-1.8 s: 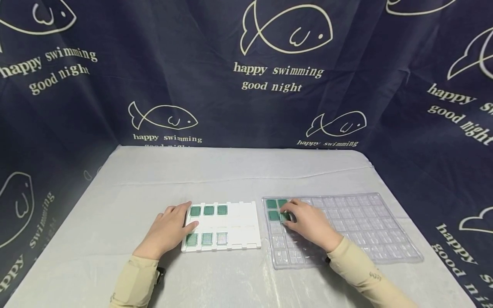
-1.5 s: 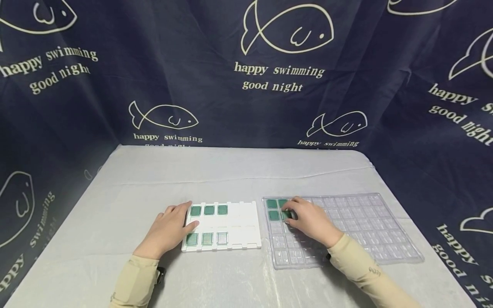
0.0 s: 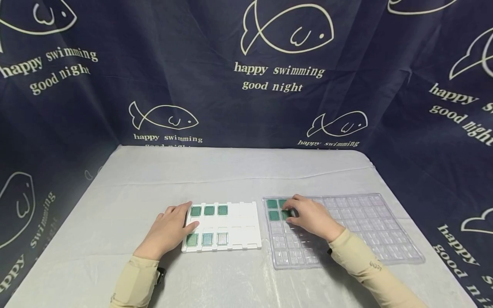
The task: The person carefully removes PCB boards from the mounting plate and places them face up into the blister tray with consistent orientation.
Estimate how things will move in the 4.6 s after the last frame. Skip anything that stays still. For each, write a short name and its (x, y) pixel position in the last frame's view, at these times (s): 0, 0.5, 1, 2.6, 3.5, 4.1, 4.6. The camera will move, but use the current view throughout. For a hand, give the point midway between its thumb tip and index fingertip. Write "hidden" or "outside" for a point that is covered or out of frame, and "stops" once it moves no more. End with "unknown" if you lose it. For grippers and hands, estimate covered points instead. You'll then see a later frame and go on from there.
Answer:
right hand: (289, 216) (290, 216) (290, 216) (286, 217) (275, 219) (265, 222) (251, 226)

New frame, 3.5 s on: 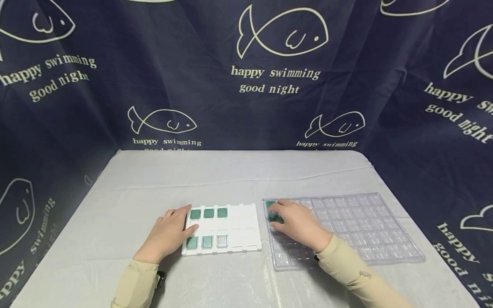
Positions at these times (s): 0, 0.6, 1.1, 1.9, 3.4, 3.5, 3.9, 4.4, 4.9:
right hand: (274, 221) (264, 224) (250, 228) (226, 240) (226, 243) (226, 242) (227, 240) stops

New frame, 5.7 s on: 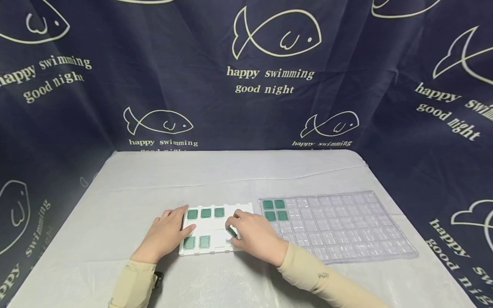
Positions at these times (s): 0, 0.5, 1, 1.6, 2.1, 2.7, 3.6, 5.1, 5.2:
small green square PCB: (233, 233) (242, 230) (258, 228) (272, 226) (273, 227) (273, 228) (273, 228) hidden hidden
right hand: (234, 236) (245, 234) (259, 232) (274, 229) (276, 229) (276, 229) (277, 230) (263, 220) (260, 219)

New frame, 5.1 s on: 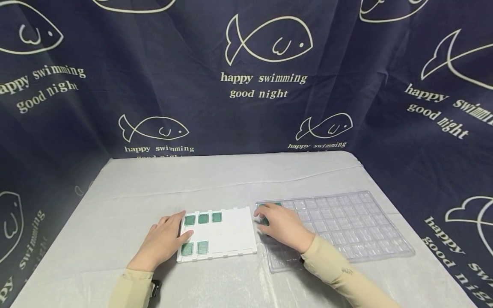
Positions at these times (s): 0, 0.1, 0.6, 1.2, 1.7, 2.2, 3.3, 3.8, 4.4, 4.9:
small green square PCB: (216, 217) (216, 217) (216, 217) (216, 217) (217, 217) (217, 217) (217, 216) (219, 218) (224, 220) (231, 222)
right hand: (261, 224) (258, 222) (243, 219) (225, 217) (219, 218) (219, 220) (219, 219) (221, 221) (227, 222) (234, 225)

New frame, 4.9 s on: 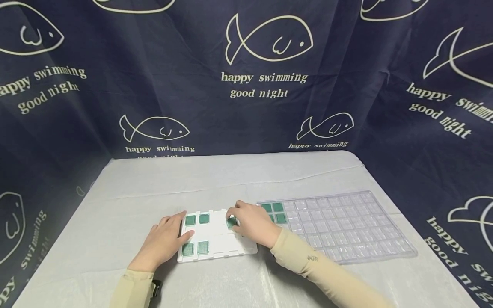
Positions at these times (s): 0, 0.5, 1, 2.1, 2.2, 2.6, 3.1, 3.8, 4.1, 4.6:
small green square PCB: (232, 222) (242, 224) (258, 224) (284, 229) stops
right hand: (234, 225) (244, 227) (259, 228) (287, 232) (288, 232) (288, 232) (288, 232) (288, 233) (286, 233) (280, 233)

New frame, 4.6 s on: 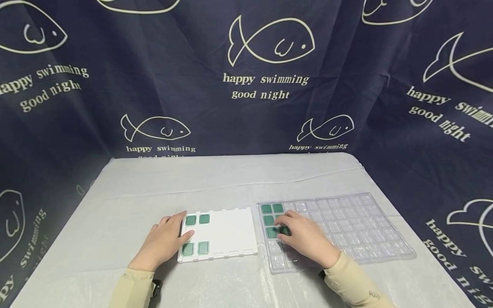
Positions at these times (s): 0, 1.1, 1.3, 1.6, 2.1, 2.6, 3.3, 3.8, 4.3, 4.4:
right hand: (281, 233) (246, 233) (239, 233) (228, 235) (214, 241) (207, 245) stops

